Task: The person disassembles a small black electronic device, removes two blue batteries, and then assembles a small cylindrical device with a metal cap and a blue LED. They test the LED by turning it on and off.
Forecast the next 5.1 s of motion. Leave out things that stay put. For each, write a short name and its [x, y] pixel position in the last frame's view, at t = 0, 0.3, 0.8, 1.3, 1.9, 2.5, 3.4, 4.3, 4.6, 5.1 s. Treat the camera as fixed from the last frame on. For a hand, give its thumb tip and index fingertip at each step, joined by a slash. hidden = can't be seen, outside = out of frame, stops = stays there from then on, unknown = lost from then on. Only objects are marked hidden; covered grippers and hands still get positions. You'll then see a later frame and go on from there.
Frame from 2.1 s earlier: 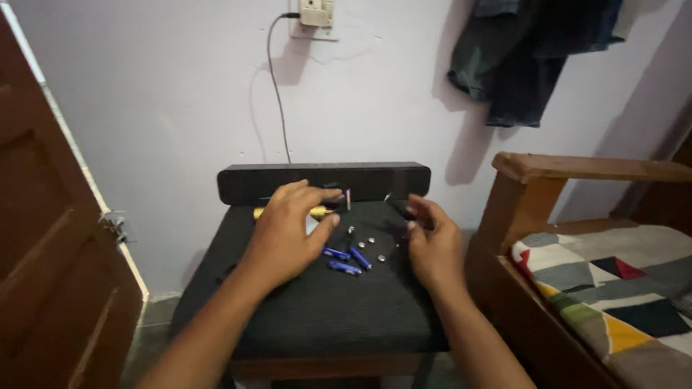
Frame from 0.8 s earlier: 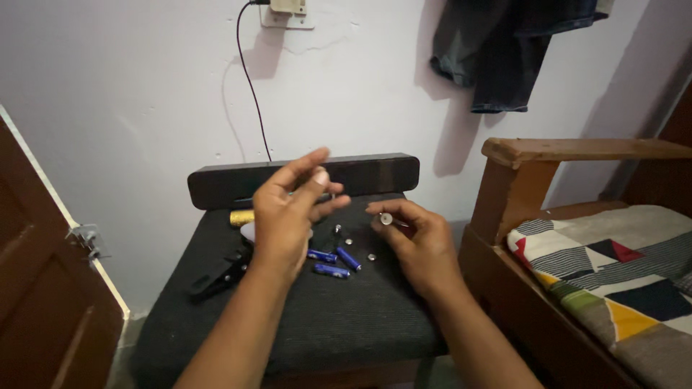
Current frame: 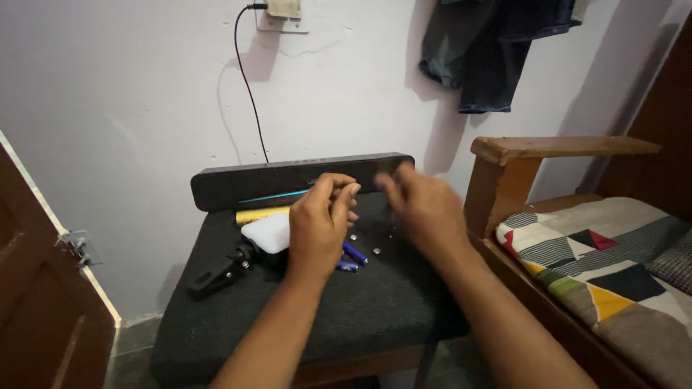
small black cylindrical device with silver end: [399, 196] [397, 190] [398, 202] [436, 170] [388, 195] [364, 186] [369, 184] [373, 189] [373, 190] [383, 196]
silver button cell: hidden hidden hidden hidden hidden hidden [346, 159] [373, 177] [373, 179] hidden
left hand: [356, 186]/[355, 184] [337, 176]/[338, 168] [358, 196]/[374, 194] [344, 183]/[358, 175] [335, 187]/[348, 156] [351, 171]/[348, 160] [338, 169]/[336, 159] [367, 186]/[366, 171] [366, 188]/[365, 172] [368, 185]/[370, 164]
right hand: [381, 183]/[401, 195] [407, 165]/[400, 185] [394, 175]/[397, 194] [459, 164]/[450, 163] [381, 193]/[393, 191] [373, 208]/[368, 179] [373, 201]/[365, 182] [375, 203]/[367, 182] [374, 204]/[368, 183] [377, 205]/[375, 193]

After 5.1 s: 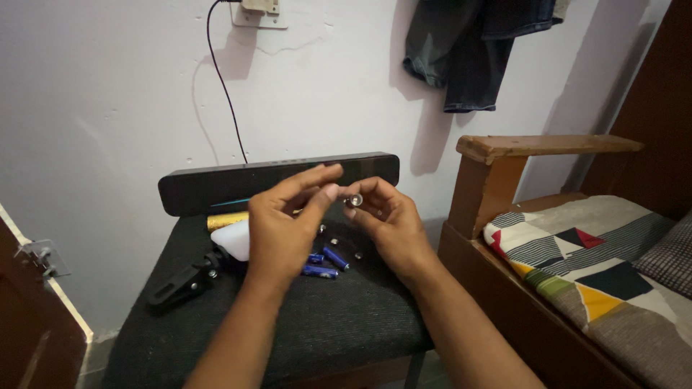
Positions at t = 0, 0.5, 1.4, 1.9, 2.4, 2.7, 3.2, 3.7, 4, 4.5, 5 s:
small black cylindrical device with silver end: [354, 201] [360, 182] [345, 185] [346, 198] [345, 194] [359, 207] [356, 203] [353, 201] [355, 204] stops
silver button cell: hidden hidden hidden hidden hidden [337, 179] [354, 196] [343, 185] [352, 192] hidden hidden
left hand: [333, 189]/[335, 167] [338, 195]/[336, 175] [322, 194]/[345, 202] [318, 198]/[341, 200] [312, 178]/[319, 166] [335, 187]/[335, 167] [351, 202]/[355, 187] [341, 189]/[346, 180] [348, 200]/[345, 186] [350, 202]/[348, 189] [346, 195]/[351, 177]
right hand: [347, 211]/[345, 198] [357, 201]/[360, 181] [344, 199]/[356, 164] [366, 197]/[362, 183] [347, 218]/[355, 201] [354, 214]/[344, 197] [356, 215]/[350, 197] stops

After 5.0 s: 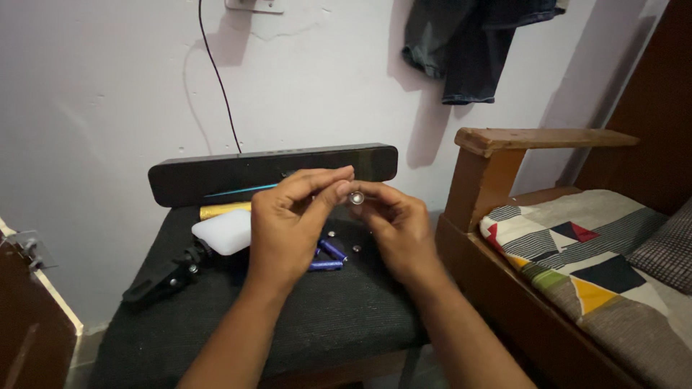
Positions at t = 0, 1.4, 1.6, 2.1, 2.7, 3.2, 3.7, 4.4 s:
small black cylindrical device with silver end: [356, 199] [348, 192] [347, 191] [351, 190] [350, 177] [345, 182] [343, 188] [338, 194]
left hand: [344, 186]/[350, 167] [340, 206]/[354, 212] [337, 209]/[352, 213] [300, 197]/[325, 179] [315, 183]/[312, 179] [310, 177]/[316, 162] [319, 171]/[321, 157] [219, 211]/[221, 198]
right hand: [357, 207]/[348, 187] [368, 213]/[350, 155] [366, 206]/[358, 154] [368, 197]/[359, 177] [347, 199]/[346, 197] [347, 203]/[346, 203] [346, 208]/[342, 197] [345, 212]/[345, 208]

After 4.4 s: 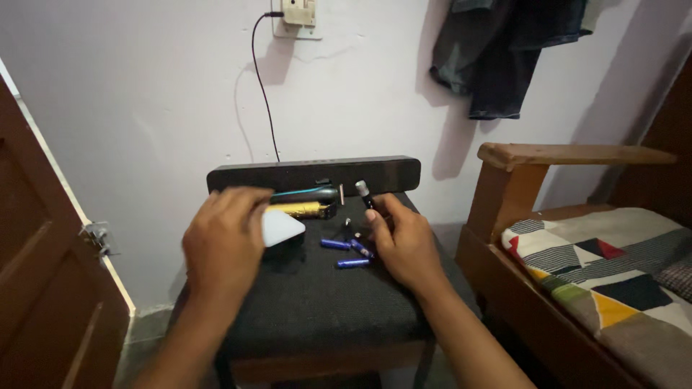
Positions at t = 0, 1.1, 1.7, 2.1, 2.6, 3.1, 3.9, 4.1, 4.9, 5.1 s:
small black cylindrical device with silver end: [365, 197] [371, 203] [371, 203] [370, 199] [369, 200] [366, 201] [387, 190] [384, 192] [361, 208] [360, 208]
left hand: [267, 206]/[269, 195] [359, 199]/[362, 170] [360, 202]/[363, 170] [343, 184]/[352, 172] [348, 194]/[354, 179] [353, 198]/[352, 189] [367, 216]/[367, 181] [372, 224]/[371, 192] [358, 198]/[355, 190] [359, 200]/[357, 191]
right hand: [371, 213]/[371, 209] [377, 213]/[370, 192] [378, 213]/[369, 197] [378, 213]/[371, 195] [377, 214]/[369, 197] [371, 215]/[365, 195] [380, 209]/[381, 201] [376, 211]/[380, 204] [363, 227]/[361, 212] [361, 229]/[359, 216]

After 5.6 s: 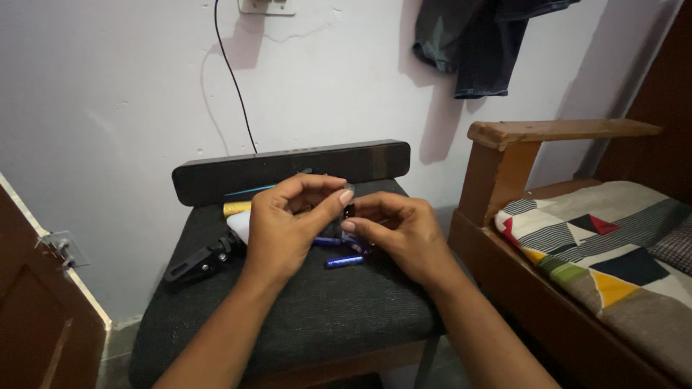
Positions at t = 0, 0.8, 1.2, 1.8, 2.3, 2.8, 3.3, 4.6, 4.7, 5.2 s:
small black cylindrical device with silver end: [348, 203] [353, 209] [378, 184] [384, 182] [370, 189] [361, 197] [360, 200] [386, 184] [386, 185] [380, 186]
silver button cell: [349, 228] [349, 228] [349, 228] [348, 203] [347, 180] hidden hidden hidden hidden hidden
silver button cell: [373, 242] [373, 242] [373, 242] [373, 242] [373, 242] [373, 242] [373, 242] [373, 242] [373, 242] [363, 214]
left hand: [346, 197]/[344, 187] [330, 203]/[346, 192] [338, 209]/[347, 197] [351, 221]/[353, 209] [352, 188]/[355, 169] [354, 183]/[359, 164] [355, 191]/[359, 170] [366, 226]/[370, 213] [378, 234]/[376, 219] [373, 230]/[378, 218]
right hand: [352, 226]/[348, 212] [359, 223]/[352, 206] [375, 203]/[376, 190] [383, 201]/[381, 186] [371, 207]/[367, 194] [364, 213]/[359, 195] [362, 217]/[358, 200] [387, 203]/[386, 188] [387, 202]/[388, 184] [383, 201]/[383, 183]

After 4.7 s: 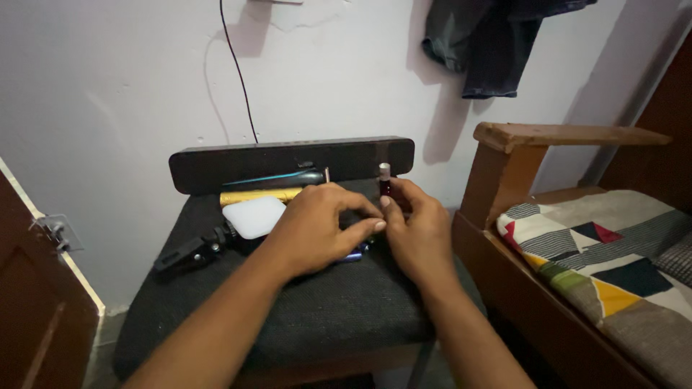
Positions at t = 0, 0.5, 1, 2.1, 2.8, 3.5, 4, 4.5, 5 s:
small black cylindrical device with silver end: [385, 182] [379, 182] [354, 197] [359, 193] [357, 198] [356, 202] [355, 199] [354, 201] [367, 188]
silver button cell: [371, 240] [360, 211] [348, 176] hidden hidden hidden hidden hidden hidden
left hand: [374, 232]/[373, 216] [369, 227]/[375, 215] [348, 180]/[345, 172] [326, 190]/[346, 180] [349, 192]/[349, 179] [348, 194]/[345, 185] [351, 187]/[348, 176] [350, 190]/[346, 181] [336, 178]/[330, 161]
right hand: [385, 199]/[388, 180] [381, 197]/[382, 179] [359, 211]/[352, 190] [360, 210]/[355, 191] [359, 210]/[354, 191] [361, 216]/[355, 194] [359, 211]/[350, 191] [358, 214]/[349, 193] [370, 209]/[369, 193]

